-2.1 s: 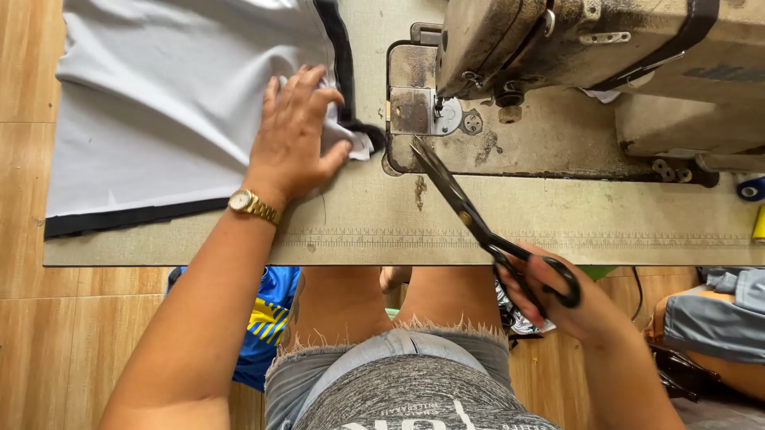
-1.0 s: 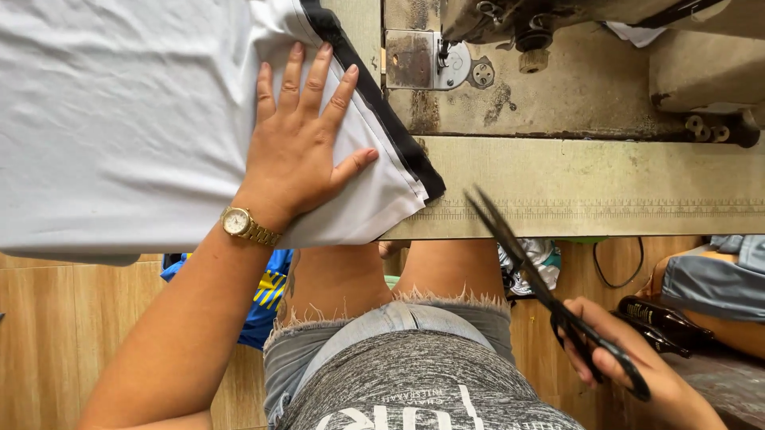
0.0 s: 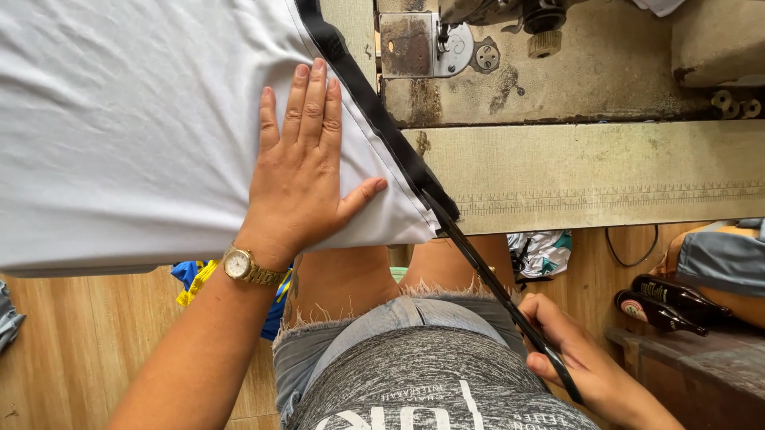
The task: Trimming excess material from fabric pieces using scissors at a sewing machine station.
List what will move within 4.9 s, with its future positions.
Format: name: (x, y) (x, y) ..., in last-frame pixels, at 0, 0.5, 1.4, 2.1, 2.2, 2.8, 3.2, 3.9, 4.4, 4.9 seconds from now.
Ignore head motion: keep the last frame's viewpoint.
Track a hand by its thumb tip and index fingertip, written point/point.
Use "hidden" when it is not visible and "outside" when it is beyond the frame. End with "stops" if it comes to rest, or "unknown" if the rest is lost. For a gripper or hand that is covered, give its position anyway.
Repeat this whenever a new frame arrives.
black tailor's scissors: (493, 282) (486, 280) (464, 260) (462, 265) (455, 261) (450, 261) (457, 263) (447, 255) (439, 252) (439, 250)
black and white fabric garment: (203, 143) (206, 147) (213, 149) (183, 148) (182, 153) (191, 164) (190, 160) (188, 156) (197, 164) (205, 164)
left hand: (390, 182)/(336, 81) (395, 198)/(344, 98) (410, 218)/(358, 121) (354, 164)/(310, 50) (360, 171)/(312, 60) (380, 205)/(324, 100) (391, 221)/(334, 119) (339, 160)/(323, 85) (358, 182)/(315, 92) (372, 200)/(318, 114)
right hand: (529, 353)/(521, 337) (515, 349)/(516, 340) (483, 321)/(490, 315) (489, 329)/(496, 323) (482, 324)/(486, 318) (475, 331)/(484, 319) (478, 331)/(490, 325) (466, 318)/(485, 314) (459, 315)/(469, 305) (458, 314)/(472, 307)

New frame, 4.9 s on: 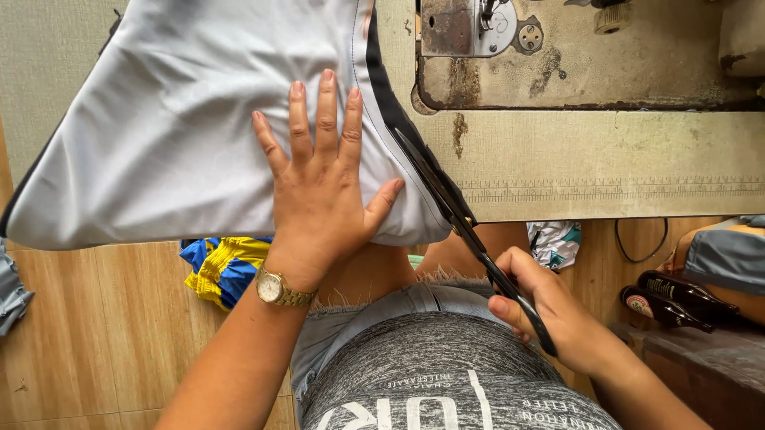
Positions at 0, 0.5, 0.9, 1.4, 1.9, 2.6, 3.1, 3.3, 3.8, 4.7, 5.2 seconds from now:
black tailor's scissors: (469, 235) (462, 230) (451, 219) (448, 214) (430, 200) (409, 163) (402, 149) (395, 135) (476, 238) (589, 234) (584, 239)
black and white fabric garment: (239, 137) (238, 136) (253, 131) (259, 135) (259, 129) (250, 129) (244, 128) (243, 129) (244, 131) (313, 171) (330, 183)
wide black fabric offcut strip: hidden hidden hidden hidden hidden (392, 137) (392, 137) (392, 137) (405, 118) (434, 216) hidden
left hand: (405, 181)/(356, 88) (370, 142)/(355, 89) (371, 140)/(344, 51) (369, 150)/(327, 52) (367, 147)/(325, 49) (366, 148)/(321, 48) (366, 148)/(319, 48) (366, 148)/(320, 49) (370, 124)/(306, 47) (397, 182)/(342, 86) (410, 217)/(376, 126)
right hand: (488, 300)/(500, 293) (478, 295)/(498, 289) (466, 282)/(485, 278) (462, 278)/(478, 271) (440, 261)/(455, 264) (421, 225)/(437, 231) (409, 204)/(426, 214) (401, 193)/(421, 203) (512, 307)/(531, 317) (619, 307)/(630, 296) (620, 298)/(611, 297)

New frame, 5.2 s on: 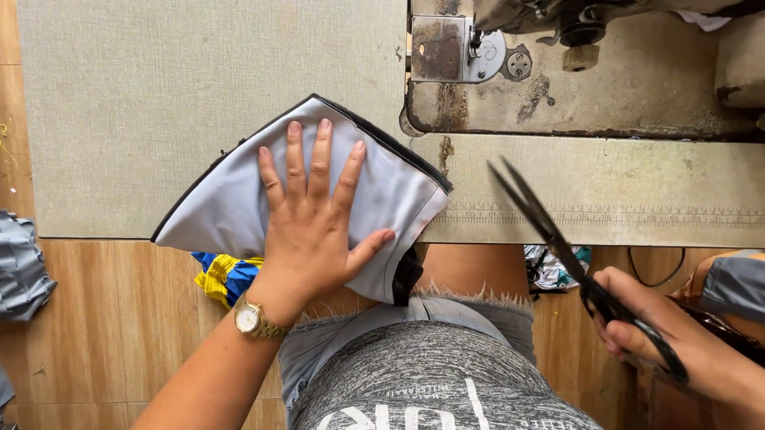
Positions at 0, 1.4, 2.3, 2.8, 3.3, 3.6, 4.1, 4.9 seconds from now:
black tailor's scissors: (571, 263) (504, 244) (481, 229) (470, 222) (454, 210) (454, 209) (446, 204) (566, 311)
black and white fabric garment: (317, 197) (313, 196) (305, 190) (302, 192) (296, 190) (294, 190) (293, 191) (253, 186)
thin black fabric offcut strip: hidden hidden (432, 171) (453, 180) (456, 181) (461, 183) (461, 185) (431, 243)
left hand: (395, 232)/(363, 145) (397, 241)/(365, 148) (396, 243)/(359, 145) (394, 243)/(357, 145) (393, 243)/(354, 144) (393, 242)/(354, 146) (394, 241)/(354, 146) (330, 204)/(273, 114)
right hand: (603, 325)/(597, 323) (533, 305)/(565, 300) (496, 290)/(528, 279) (489, 289)/(523, 276) (470, 272)/(502, 262) (468, 269)/(500, 262) (457, 262)/(489, 254) (601, 370)/(633, 357)

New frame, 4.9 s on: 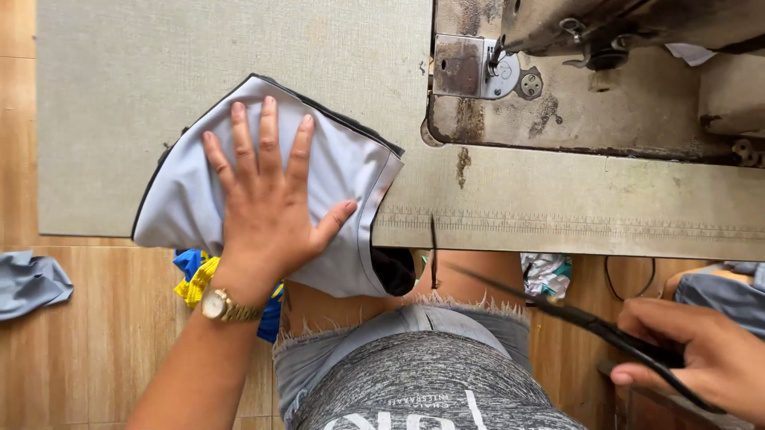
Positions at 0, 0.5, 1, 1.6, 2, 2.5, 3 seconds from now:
black tailor's scissors: (574, 315) (505, 249) (500, 235) (495, 233) (494, 231) (560, 269) (625, 152)
black and white fabric garment: (281, 185) (291, 197) (280, 190) (277, 191) (277, 188) (271, 197) (281, 214)
thin black fabric offcut strip: (434, 251) (431, 290) stops
left hand: (355, 205)/(305, 114) (369, 212)/(386, 160) (370, 218)/(405, 165) (371, 218)/(397, 168) (371, 218)/(398, 168) (357, 216)/(357, 157) (357, 197)/(363, 169)
right hand: (611, 371)/(639, 358) (528, 306)/(543, 295) (522, 287)/(546, 280) (518, 285)/(547, 279) (512, 283)/(543, 279) (585, 322)/(609, 299) (635, 233)/(655, 197)

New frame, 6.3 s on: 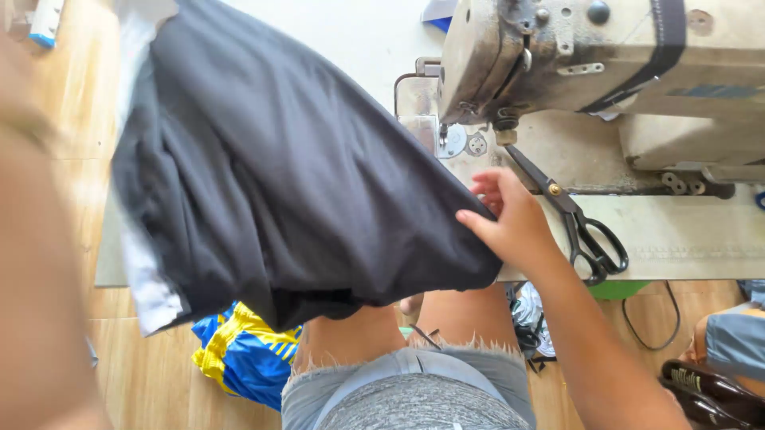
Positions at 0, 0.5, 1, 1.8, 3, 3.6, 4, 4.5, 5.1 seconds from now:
black and white fabric garment: (287, 179) (273, 184) (276, 187) (284, 189) (262, 172) stops
right hand: (463, 217)/(478, 180) (557, 230)/(551, 214) (504, 250)/(509, 233) (454, 243)/(476, 226) (455, 217)/(453, 215) (452, 234)/(474, 208) (452, 239)/(467, 224) (445, 246)/(454, 240) (458, 241)/(464, 238)

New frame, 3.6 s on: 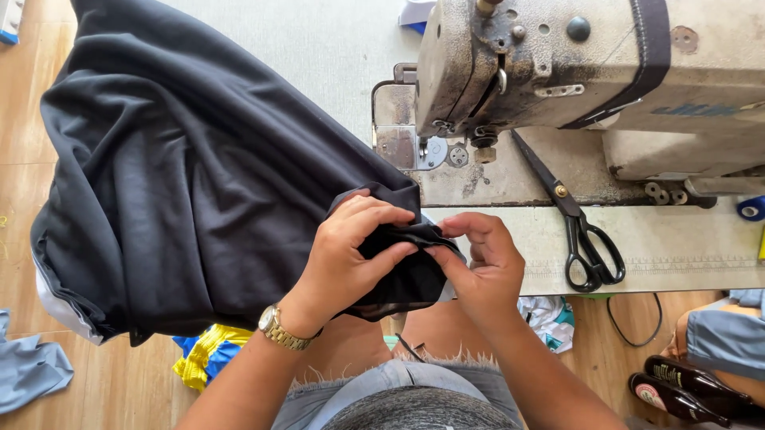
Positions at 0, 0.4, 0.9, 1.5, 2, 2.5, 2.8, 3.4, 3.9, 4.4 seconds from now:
black and white fabric garment: (221, 185) (220, 187) (220, 192) (221, 190) (223, 194) (221, 197) (227, 198) (214, 204) (211, 195) (211, 204)
left hand: (414, 242)/(410, 218) (417, 253)/(410, 244) (414, 258)/(404, 251) (418, 260)/(408, 255) (423, 262)/(417, 260) (426, 276)/(411, 268) (408, 292)/(426, 273) (452, 256)/(459, 240) (467, 235)/(452, 219) (455, 210)/(436, 197)
right hand: (429, 247)/(451, 220) (427, 256)/(442, 240) (421, 262)/(430, 256) (433, 258)/(439, 255) (442, 261)/(447, 257) (443, 267)/(441, 256) (464, 258)/(461, 250) (486, 250)/(478, 256) (508, 242)/(492, 229) (569, 252)/(585, 240)

